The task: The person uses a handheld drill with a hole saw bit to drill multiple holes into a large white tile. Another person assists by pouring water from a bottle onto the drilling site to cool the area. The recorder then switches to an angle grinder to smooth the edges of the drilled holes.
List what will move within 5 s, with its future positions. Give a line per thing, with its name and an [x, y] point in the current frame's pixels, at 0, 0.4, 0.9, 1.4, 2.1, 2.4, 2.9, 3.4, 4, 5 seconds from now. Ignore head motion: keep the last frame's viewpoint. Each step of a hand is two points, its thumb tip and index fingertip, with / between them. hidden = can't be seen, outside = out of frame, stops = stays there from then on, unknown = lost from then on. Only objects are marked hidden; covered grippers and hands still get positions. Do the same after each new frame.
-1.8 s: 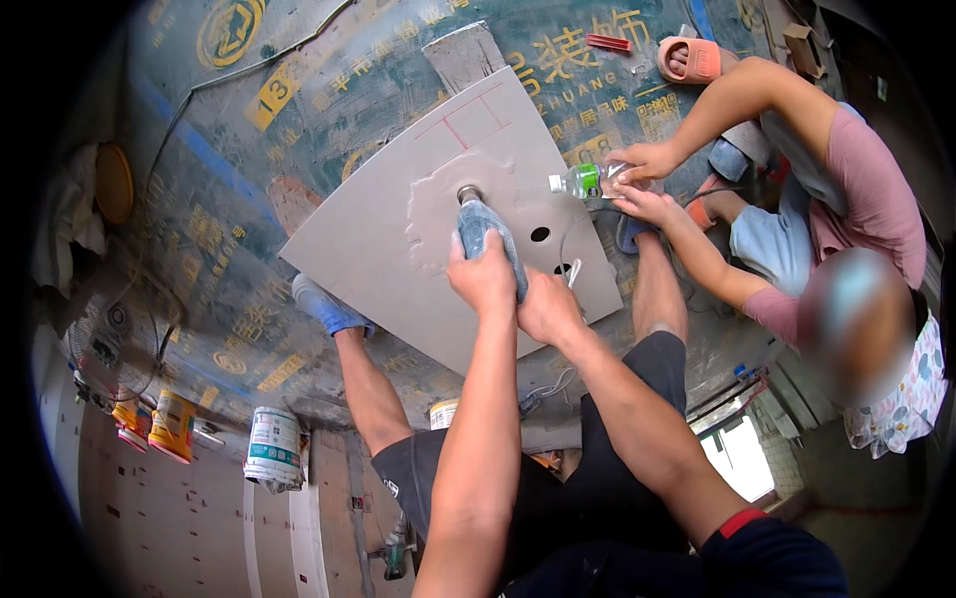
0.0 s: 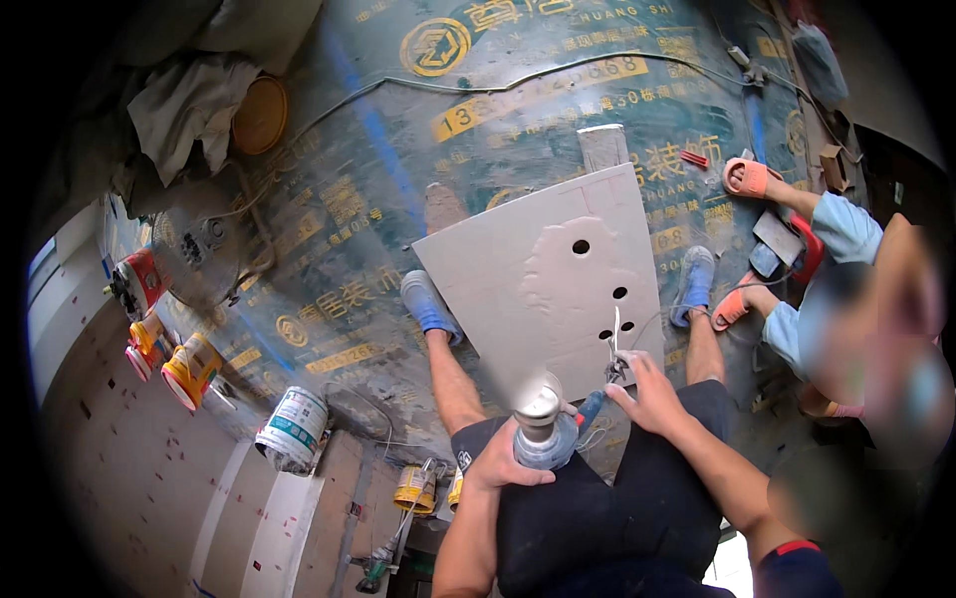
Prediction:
blue-grey electric drill with hole saw bit: [545, 438] [577, 447] [733, 503] [694, 567] outside outside outside outside outside outside
small metal chuck key: [617, 369] [629, 387] [709, 409] [734, 473] [717, 582] [757, 582] outside outside outside outside
left hand: [551, 484]/[562, 405] [573, 496]/[596, 414] [739, 546]/[722, 449] [694, 588]/[694, 537] outside outside outside outside outside outside
right hand: [611, 389]/[621, 355] [621, 379]/[614, 363] [706, 436]/[693, 400] [740, 473]/[741, 466] [720, 581]/[714, 579] [762, 586]/[759, 576] outside outside outside outside

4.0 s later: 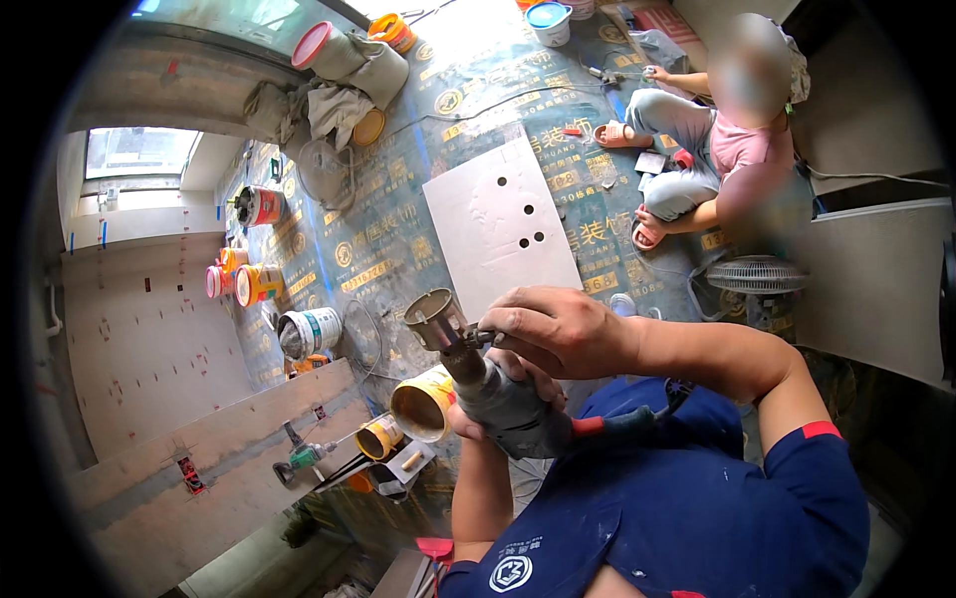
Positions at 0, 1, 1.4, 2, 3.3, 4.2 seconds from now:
blue-grey electric drill with hole saw bit: [514, 411] [517, 414] [526, 406] [528, 411] [553, 408] [581, 402]
small metal chuck key: [481, 336] [488, 336] [494, 323] [504, 338] [494, 356] [530, 314]
left hand: [472, 440]/[516, 377] [462, 439]/[534, 384] [476, 431]/[544, 371] [472, 434]/[546, 381] [498, 362]/[518, 333] [555, 342]/[547, 328]
right hand: [504, 350]/[489, 326] [515, 337]/[489, 320] [513, 337]/[504, 316] [523, 327]/[507, 320] [533, 356]/[508, 333] [542, 300]/[519, 296]

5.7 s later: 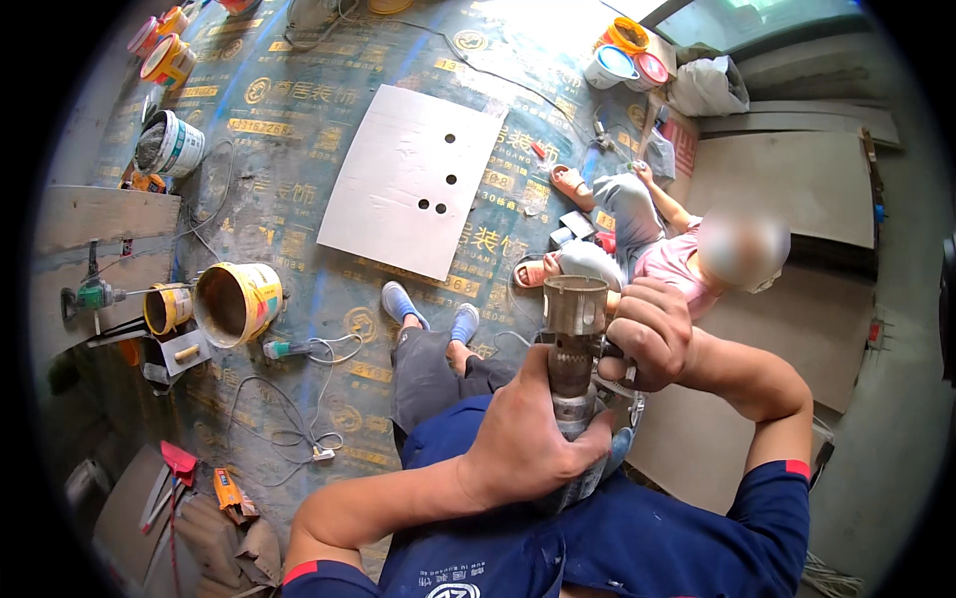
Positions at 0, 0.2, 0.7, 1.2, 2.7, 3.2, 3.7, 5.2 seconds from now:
blue-grey electric drill with hole saw bit: [577, 437] [584, 437] [572, 427] [577, 438] [550, 461] [565, 458] [565, 459] [557, 457]
small metal chuck key: [612, 356] [621, 362] [612, 369] [615, 364] [574, 368] [586, 382] [589, 382] [588, 375]
left hand: [611, 419]/[570, 360] [618, 426]/[576, 363] [608, 420]/[577, 359] [607, 428]/[579, 376] [482, 357]/[563, 390] [498, 359]/[582, 396] [496, 359]/[588, 393] [517, 369]/[590, 393]
right hand: [585, 370]/[613, 335] [593, 385]/[623, 341] [592, 362]/[613, 337] [587, 372]/[610, 354] [573, 380]/[583, 362] [574, 385]/[590, 365] [572, 382]/[588, 357] [568, 385]/[591, 364]

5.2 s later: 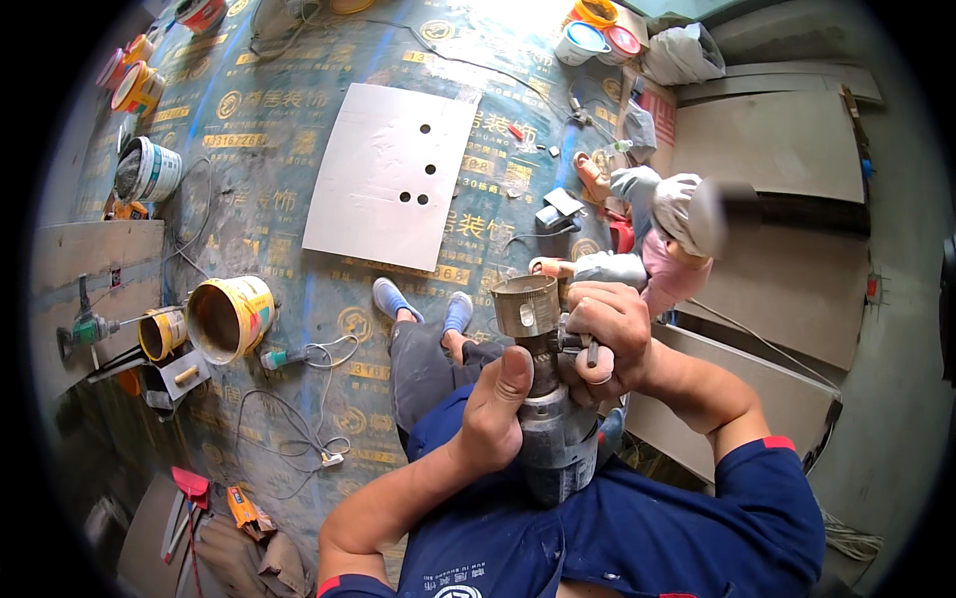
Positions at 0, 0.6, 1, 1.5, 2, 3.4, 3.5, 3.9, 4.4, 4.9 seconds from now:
blue-grey electric drill with hole saw bit: [556, 437] [582, 427] [561, 446] [551, 458] [550, 478] [523, 455] [527, 454] [580, 465] [627, 555] [628, 567]
small metal chuck key: [580, 347] [598, 340] [594, 352] [596, 353] [536, 314] [586, 403] [582, 402] [574, 408] [578, 397] hidden
left hand: [503, 347]/[584, 367] [523, 337]/[591, 358] [524, 356]/[585, 355] [520, 355]/[586, 352] [540, 393]/[540, 339] [414, 391]/[442, 325] [420, 389]/[444, 323] [463, 406]/[491, 324] [470, 485]/[517, 402] [478, 532]/[529, 480]
right hand: [560, 359]/[582, 335] [581, 350]/[592, 346] [563, 376]/[592, 338] [581, 366]/[589, 355] [527, 334]/[541, 334] [595, 410]/[590, 411] [589, 412]/[588, 413] [572, 425]/[585, 413] [582, 415]/[593, 401] [553, 381]/[545, 362]

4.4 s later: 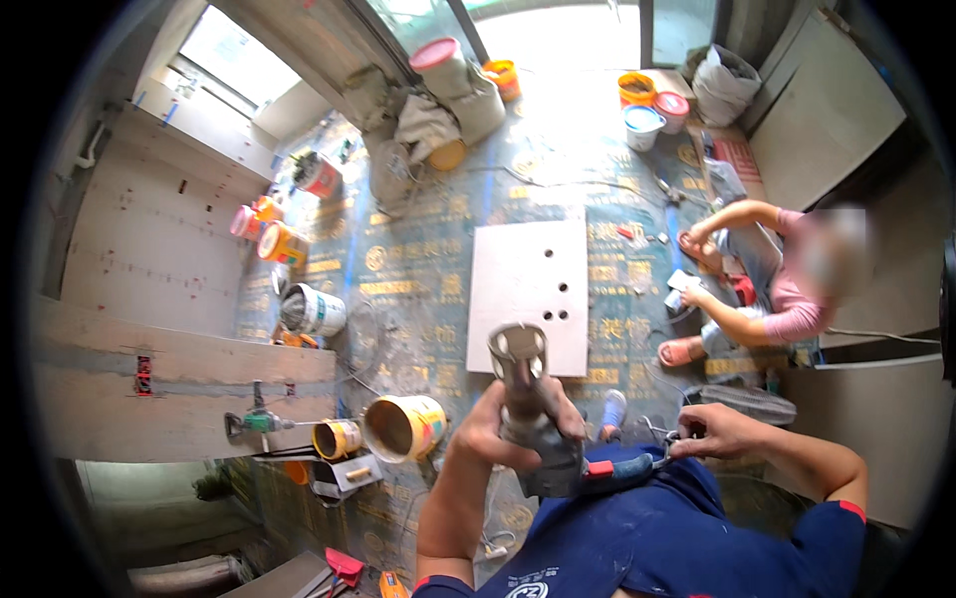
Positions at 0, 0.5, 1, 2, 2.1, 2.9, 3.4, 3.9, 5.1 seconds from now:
blue-grey electric drill with hole saw bit: [547, 448] [558, 467] [522, 386] [657, 436] [651, 436] [654, 437] [654, 437] hidden hidden
blue and silver handheld tile cutter: [680, 289] [680, 289] [680, 289] [680, 289] [680, 289] [680, 289] [680, 289] [680, 289] [640, 266]
left hand: [530, 465]/[558, 410] [535, 503]/[568, 463] [512, 368]/[530, 350] [501, 445]/[497, 450] [510, 443]/[506, 448] [502, 453]/[498, 458] [488, 351]/[481, 350] [481, 291]/[463, 281] [459, 291]/[447, 302]
right hand: [674, 453]/[690, 443] [651, 430]/[647, 417] [540, 467]/[556, 438] [644, 465]/[651, 462] [641, 464]/[648, 462] [652, 433]/[656, 435] [689, 343]/[684, 345] [696, 327]/[691, 329] [639, 251]/[632, 253]

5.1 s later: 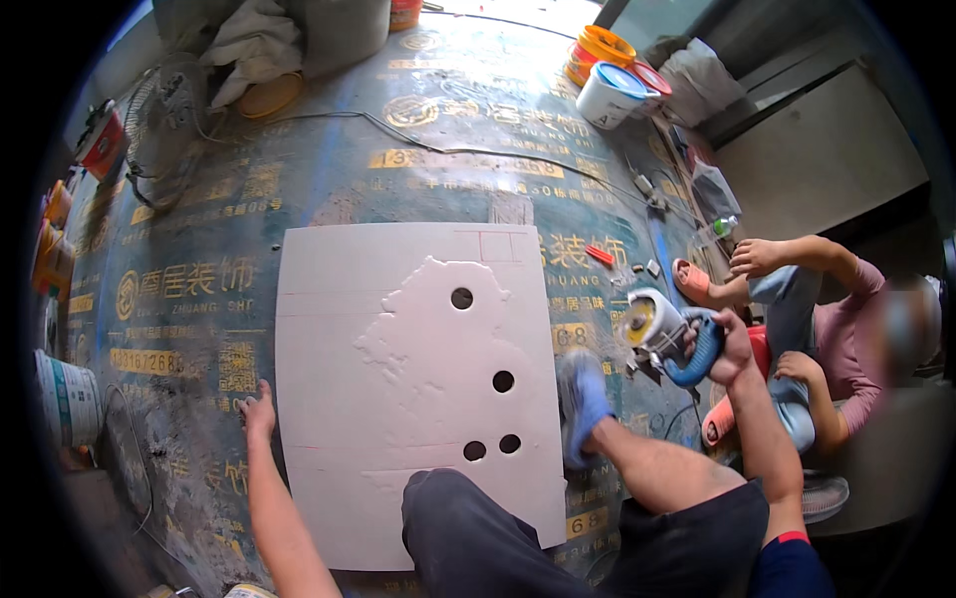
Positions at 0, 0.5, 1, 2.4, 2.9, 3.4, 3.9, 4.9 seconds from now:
blue and silver handheld tile cutter: [669, 332] [585, 264] [564, 244] stops
left hand: [259, 377]/[241, 395] [269, 386]/[245, 408] [263, 388]/[251, 412] [265, 388]/[242, 413] [262, 392]/[240, 416] unknown
right hand: [710, 310]/[686, 311] [609, 276]/[603, 263] [578, 253]/[572, 245] [572, 260]/[566, 253] [572, 256]/[566, 249] [573, 256]/[568, 251] [571, 250]/[565, 244] [571, 248]/[567, 245]

